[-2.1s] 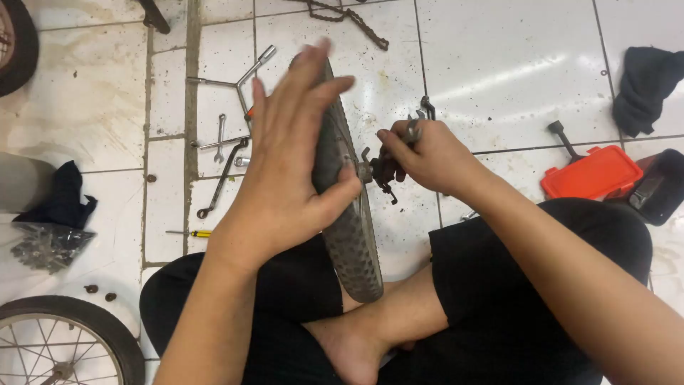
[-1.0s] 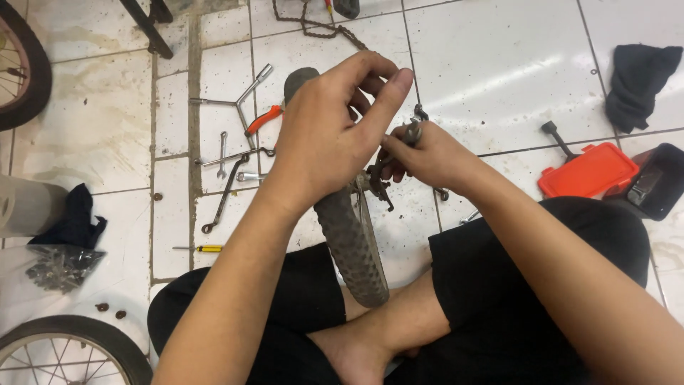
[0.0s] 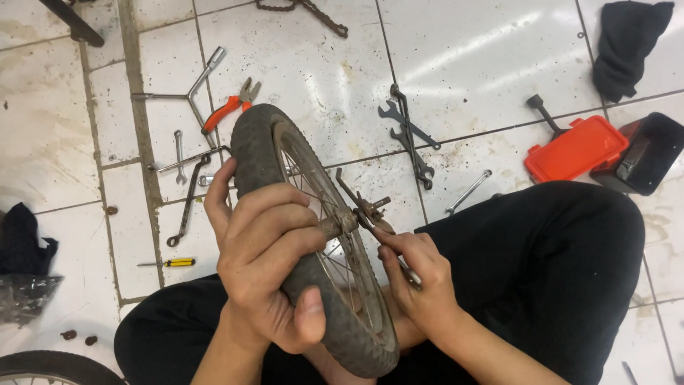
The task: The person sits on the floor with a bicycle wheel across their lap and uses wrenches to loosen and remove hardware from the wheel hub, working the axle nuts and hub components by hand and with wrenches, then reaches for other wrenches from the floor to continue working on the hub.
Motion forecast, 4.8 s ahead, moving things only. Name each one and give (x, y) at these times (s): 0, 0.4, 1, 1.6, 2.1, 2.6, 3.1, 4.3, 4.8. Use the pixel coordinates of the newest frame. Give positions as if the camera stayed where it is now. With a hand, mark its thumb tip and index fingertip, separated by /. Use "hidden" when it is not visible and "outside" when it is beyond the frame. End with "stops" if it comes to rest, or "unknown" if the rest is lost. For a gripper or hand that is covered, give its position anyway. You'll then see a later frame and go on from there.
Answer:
small bicycle wheel with knobby tire and rusty hub bracket: (315, 237) (313, 238) (294, 254) (273, 290) (298, 259) (279, 255) (271, 262) (276, 222) (254, 216)
silver open-end wrench: (393, 255) (386, 271) hidden hidden (367, 277) (345, 271) (332, 276) hidden hidden
left hand: (315, 293)/(322, 250) (331, 270)/(322, 244) (389, 319)/(403, 292) outside/(233, 313) (371, 365)/(334, 295) (350, 358)/(341, 316) (322, 372)/(315, 370) (305, 281)/(303, 288) (264, 258)/(263, 249)
right hand: (383, 250)/(376, 235) (372, 251)/(367, 239) (369, 264)/(369, 276) (338, 284)/(329, 274) (362, 272)/(357, 261) (350, 269)/(340, 248) (328, 269)/(335, 263) (334, 243)/(329, 228) (319, 192)/(313, 186)

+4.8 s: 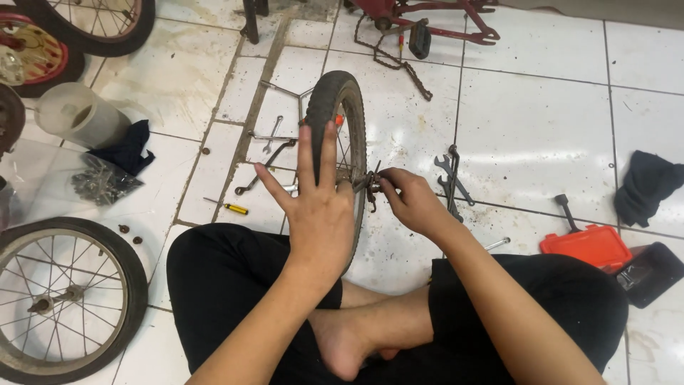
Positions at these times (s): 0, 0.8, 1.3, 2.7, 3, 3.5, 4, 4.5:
small bicycle wheel with knobby tire and rusty hub bracket: (336, 173) (330, 181) (340, 174) (353, 181) (360, 184) (352, 178) (348, 180) (341, 179)
silver open-end wrench: hidden (360, 215) (359, 211) (375, 224) (379, 227) (375, 222) (369, 224) (364, 224)
long dark offset ring wrench: (453, 182) (453, 182) (453, 182) (453, 182) (453, 182) (453, 164) (426, 238) (398, 259)
left hand: (340, 194)/(341, 189) (372, 199)/(367, 217) (368, 200)/(367, 201) (385, 208)/(381, 214) (391, 208)/(384, 215) (385, 206)/(380, 213) (378, 209)/(376, 214) (373, 208)/(370, 216)
right hand: (380, 181)/(375, 178) (380, 194)/(372, 192) (384, 197)/(375, 189) (398, 204)/(387, 192) (474, 172)/(472, 165) (453, 175)/(458, 175) (433, 255)/(429, 254) (399, 268)/(398, 257)

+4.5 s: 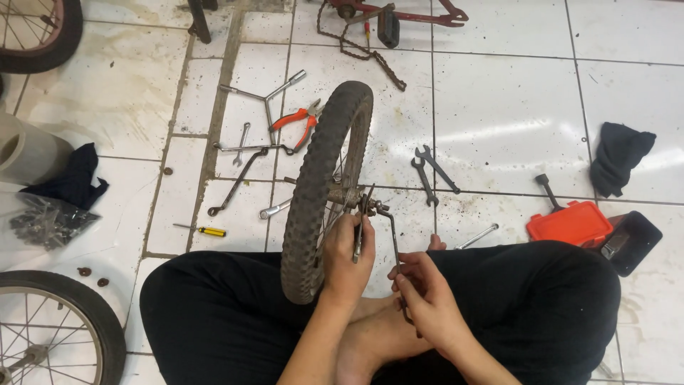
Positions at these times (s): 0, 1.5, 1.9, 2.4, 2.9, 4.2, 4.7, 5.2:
small bicycle wheel with knobby tire and rusty hub bracket: (327, 192) (268, 197) (299, 223) (307, 224) (317, 224) (331, 221) stops
silver open-end wrench: (358, 237) (311, 224) (299, 229) (294, 229) (308, 228) (320, 228) stops
long dark offset ring wrench: (398, 267) (377, 230) (384, 211) (376, 188) (418, 173) (380, 181) (340, 158) (307, 265)
left hand: (365, 220)/(363, 228) (314, 205)/(306, 206) (307, 214)/(309, 219) (311, 213)/(314, 225) (327, 216)/(331, 226) (335, 217)/(340, 228) (338, 216)/(342, 228) (340, 223)/(344, 221)
right hand: (399, 277)/(397, 265) (375, 222)/(375, 242) (389, 204)/(385, 221) (365, 205)/(387, 197) (431, 178)/(429, 182) (381, 186)/(387, 166) (338, 162)/(331, 139) (327, 274)/(308, 262)

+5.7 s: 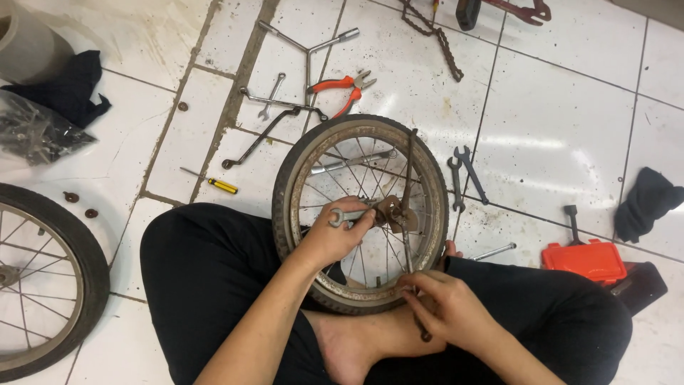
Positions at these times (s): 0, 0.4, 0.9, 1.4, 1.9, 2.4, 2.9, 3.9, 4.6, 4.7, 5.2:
long dark offset ring wrench: (411, 276) (450, 235) (419, 157) (409, 210) (396, 279) (390, 290) (453, 231) (451, 227) (443, 211) (443, 208) (492, 257)
right hand: (404, 295)/(399, 284) (448, 245)/(444, 230) (410, 161)/(410, 149) (344, 217)/(325, 204) (391, 288)/(386, 280) (385, 303)/(381, 290) (459, 250)/(451, 229) (436, 229)/(429, 221) (432, 217)/(421, 217) (429, 215)/(421, 217) (591, 243)/(530, 294)

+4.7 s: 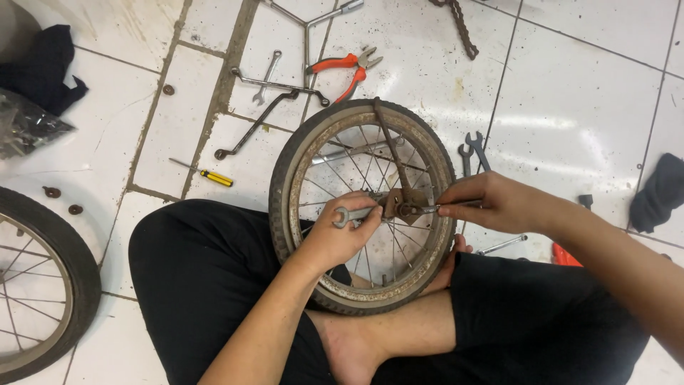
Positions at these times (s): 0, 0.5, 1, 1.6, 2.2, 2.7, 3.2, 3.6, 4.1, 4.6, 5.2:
long dark offset ring wrench: (457, 205) (516, 267) (482, 245) (460, 230) (443, 188) (437, 156) (451, 151) (451, 141) (329, 190) (400, 283) (434, 253)
right hand: (442, 213)/(432, 214) (637, 259)/(558, 309) (487, 255)/(486, 253) (462, 231)/(448, 221) (453, 187)/(446, 184) (436, 171)/(431, 162) (414, 152)/(441, 159) (459, 111)/(456, 123) (304, 215)/(307, 188) (367, 307)/(386, 306) (433, 264)/(441, 257)

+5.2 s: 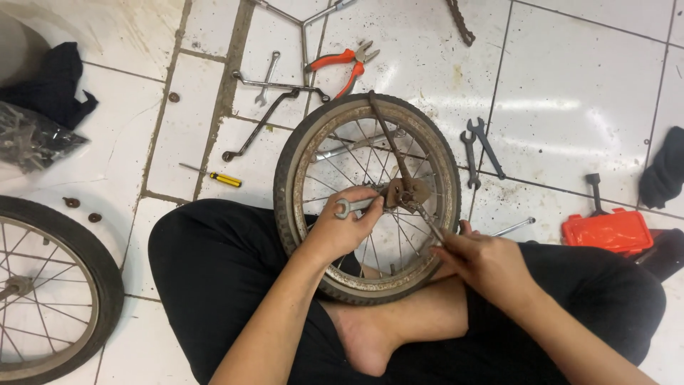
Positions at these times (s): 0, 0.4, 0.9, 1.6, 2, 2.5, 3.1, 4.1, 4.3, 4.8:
small bicycle wheel with knobby tire and rusty hub bracket: (367, 199) (366, 198) (365, 199) (367, 199) (364, 196) (355, 202) (351, 202) (345, 202) (347, 197) (360, 194)
silver open-end wrench: (357, 205) (358, 204) (356, 205) (354, 205) (350, 203) (374, 220) (368, 216) (358, 200) (361, 203) (365, 204)
long dark offset ring wrench: (440, 237) (438, 138) (351, 252) (431, 253) (439, 229) (448, 181) (356, 159) (477, 190) (445, 174) (435, 181)
left hand: (381, 198)/(378, 198) (385, 198)/(383, 196) (382, 202)/(380, 191) (381, 200)/(380, 195) (378, 198)/(376, 193) (388, 211)/(384, 222) (382, 207)/(385, 209) (372, 196)/(376, 196) (368, 191)/(380, 195) (377, 195)/(387, 192)
right hand: (440, 248)/(447, 240) (425, 146)/(423, 142) (377, 249)/(348, 243) (429, 268)/(433, 252) (441, 246)/(431, 230) (448, 176)/(448, 191) (373, 192)/(356, 156) (462, 197)/(451, 194) (430, 172)/(423, 173) (418, 177)/(421, 185)

